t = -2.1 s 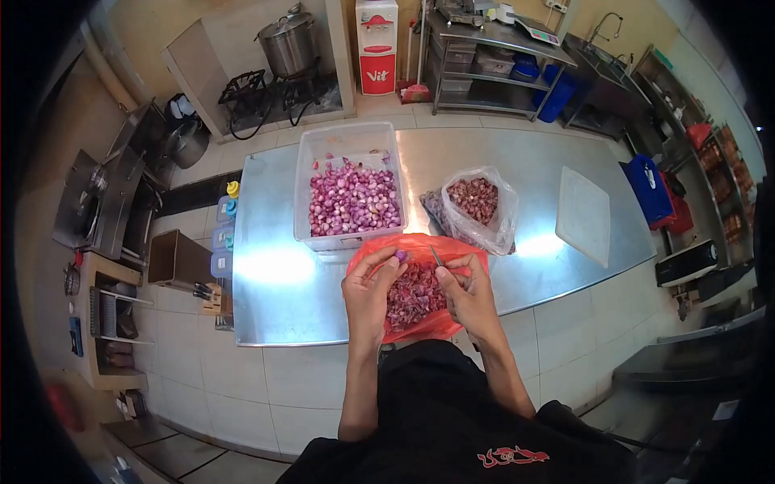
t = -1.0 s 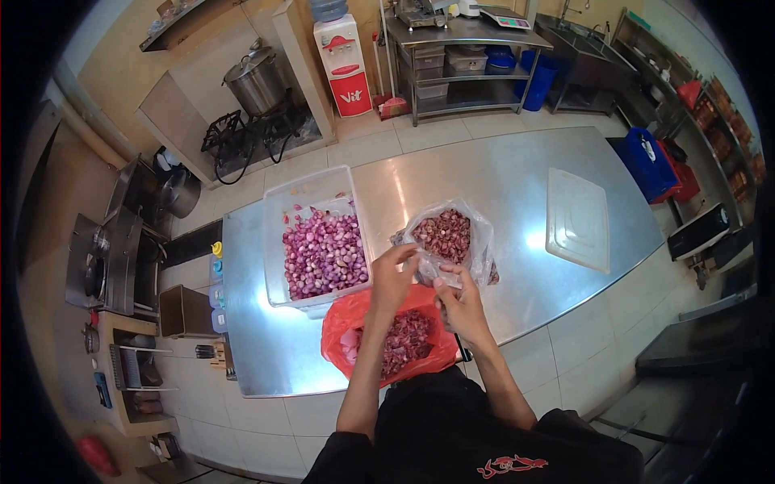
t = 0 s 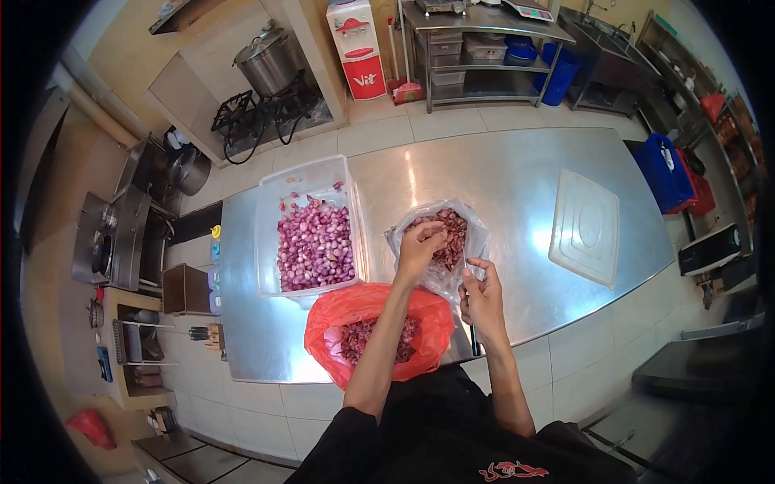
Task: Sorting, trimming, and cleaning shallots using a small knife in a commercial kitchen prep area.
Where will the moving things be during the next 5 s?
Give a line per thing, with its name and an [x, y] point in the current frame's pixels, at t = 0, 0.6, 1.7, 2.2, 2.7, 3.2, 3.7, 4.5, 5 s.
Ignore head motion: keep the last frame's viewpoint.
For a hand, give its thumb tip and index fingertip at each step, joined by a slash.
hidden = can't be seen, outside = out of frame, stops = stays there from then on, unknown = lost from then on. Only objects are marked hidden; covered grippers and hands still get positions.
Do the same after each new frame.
small paring knife: [465, 276] [414, 306] [338, 371] [336, 372] [336, 369] [328, 372] [348, 348] [327, 357] [326, 359]
round purple shallot: [443, 232] [401, 284] [327, 356] [330, 360] [334, 362] [328, 356] [322, 347] [317, 339] [316, 341]
left hand: [443, 233]/[444, 225] [399, 293]/[402, 278] [324, 361]/[321, 358] [324, 364]/[322, 367] [331, 369]/[325, 358] [316, 357]/[316, 349] [310, 351]/[309, 338] [308, 345]/[312, 329] [307, 346]/[311, 332]
right hand: [466, 272]/[467, 264] [421, 315]/[418, 286] [341, 385]/[335, 353] [340, 386]/[332, 367] [345, 380]/[339, 373] [336, 379]/[332, 375] [348, 356]/[347, 340] [331, 368]/[324, 340] [333, 372]/[324, 344]

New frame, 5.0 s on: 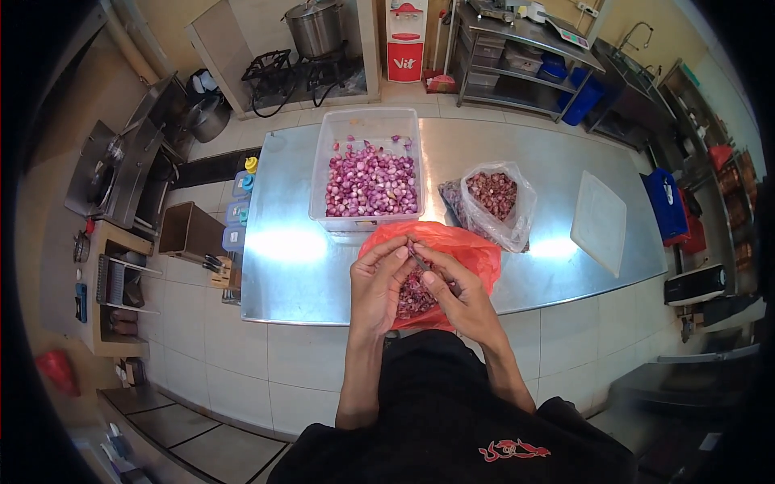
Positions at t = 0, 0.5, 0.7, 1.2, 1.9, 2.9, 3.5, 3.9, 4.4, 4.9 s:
small paring knife: [421, 264] [419, 266] [425, 261] [429, 263] [432, 258] [443, 252] [431, 258] [434, 261] [432, 271] [421, 277]
round purple shallot: [409, 247] [408, 249] [411, 246] [415, 246] [419, 244] [416, 244] [414, 243] [413, 248] [410, 254] [400, 260]
left hand: [399, 251]/[405, 238] [398, 255]/[401, 241] [403, 252]/[400, 237] [407, 251]/[403, 231] [416, 252]/[411, 233] [406, 247]/[404, 230] [407, 247]/[410, 234] [408, 251]/[408, 236] [405, 254]/[408, 241] [397, 261]/[399, 247]
right hand: [428, 277]/[420, 249] [427, 277]/[417, 253] [431, 274]/[418, 250] [435, 273]/[422, 247] [436, 268]/[428, 245] [448, 265]/[444, 243] [436, 274]/[429, 243] [439, 273]/[428, 246] [439, 281]/[423, 257] [429, 290]/[415, 265]

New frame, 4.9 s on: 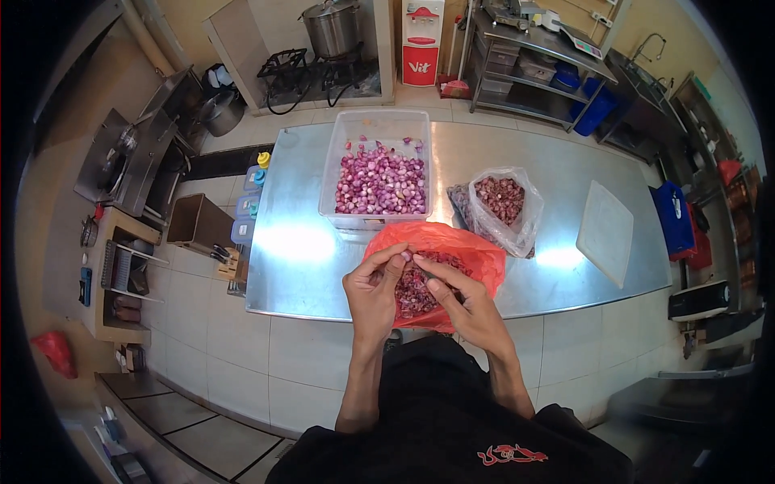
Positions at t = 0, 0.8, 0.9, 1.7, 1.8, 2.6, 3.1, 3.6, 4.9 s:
small paring knife: [425, 273] [424, 266] [423, 267] [427, 254] [427, 253] [441, 254] [433, 258] [429, 254] [428, 260]
round purple shallot: [406, 255] [404, 248] [406, 248] [399, 245] [399, 243] [410, 243] stops
left hand: [403, 256]/[406, 243] [399, 254]/[403, 240] [400, 254]/[403, 238] [395, 250]/[392, 232] [396, 249]/[393, 230] [402, 248]/[408, 234] stops
right hand: [432, 286]/[420, 261] [436, 276]/[417, 253] [436, 275]/[417, 252] [437, 265]/[421, 239] [435, 265]/[420, 238] [447, 265]/[440, 255] [441, 269]/[438, 253] [434, 267]/[426, 244] [439, 269]/[425, 253]

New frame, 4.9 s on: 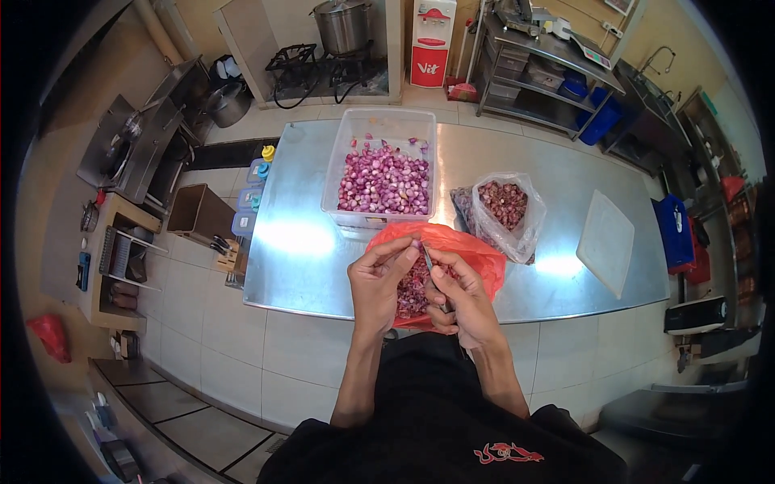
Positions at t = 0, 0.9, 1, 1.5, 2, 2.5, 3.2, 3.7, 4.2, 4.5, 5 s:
right hand: [440, 271]/[426, 254] [448, 262]/[452, 239] [441, 265]/[443, 239] [437, 267]/[430, 241] [435, 267]/[425, 244] [437, 274]/[433, 240] [438, 280]/[428, 251] [439, 276]/[430, 250] [436, 282]/[429, 250] [435, 276]/[427, 249] [436, 269]/[425, 242]

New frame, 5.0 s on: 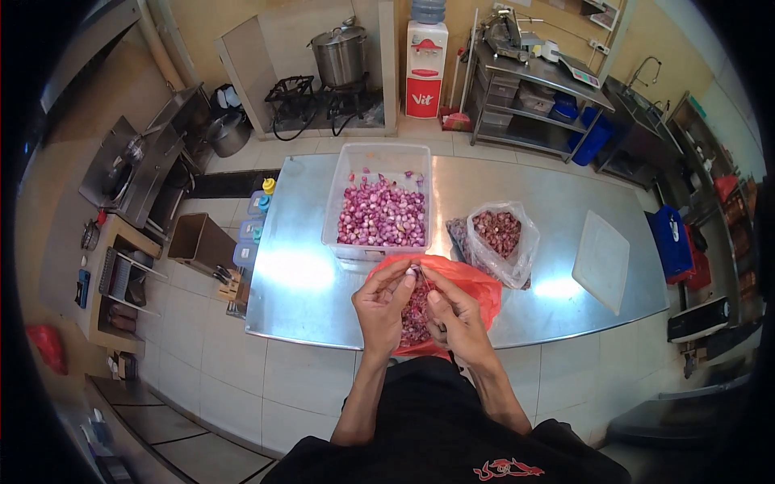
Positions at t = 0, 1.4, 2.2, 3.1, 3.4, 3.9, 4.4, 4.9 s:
small paring knife: [429, 286] [449, 285] [504, 261] [513, 251] [491, 261] [457, 295] [445, 302] [428, 298]
slender pink shallot: hidden hidden hidden [497, 222] [479, 252] [445, 285] [438, 300] [422, 288]
left hand: [410, 278]/[405, 259] [412, 268]/[413, 262] [479, 232]/[483, 224] [493, 225]/[494, 221] [475, 254]/[475, 244] [435, 285]/[441, 278] [428, 300]/[435, 292] [410, 290]/[417, 277]
right hand: [433, 297]/[422, 272] [450, 294]/[457, 291] [503, 263]/[505, 258] [515, 258]/[513, 248] [494, 269]/[491, 247] [460, 303]/[450, 282] [452, 312]/[446, 308] [433, 304]/[431, 301]

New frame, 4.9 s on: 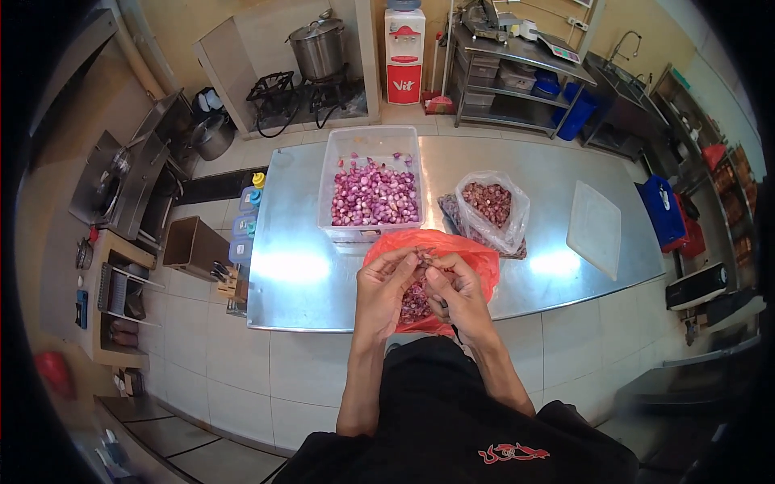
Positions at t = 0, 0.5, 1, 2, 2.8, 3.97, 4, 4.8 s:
small paring knife: [427, 266] [439, 251] [423, 268] [436, 252] [426, 261] [432, 254] [432, 255] [424, 258]
slender pink shallot: [420, 258] [411, 251] [410, 253] [414, 255] [410, 247] [402, 245] stops
left hand: [409, 260]/[415, 248] [401, 254]/[403, 238] [405, 258]/[407, 235] [408, 262]/[407, 236] [407, 254]/[403, 235] [402, 251]/[400, 237] [401, 251]/[399, 237] [404, 250]/[396, 230]
right hand: [434, 271]/[430, 269] [442, 262]/[438, 249] [430, 280]/[422, 250] [443, 261]/[432, 241] [432, 272]/[421, 249] [440, 265]/[437, 249] [440, 267]/[438, 250] [432, 268]/[420, 250]

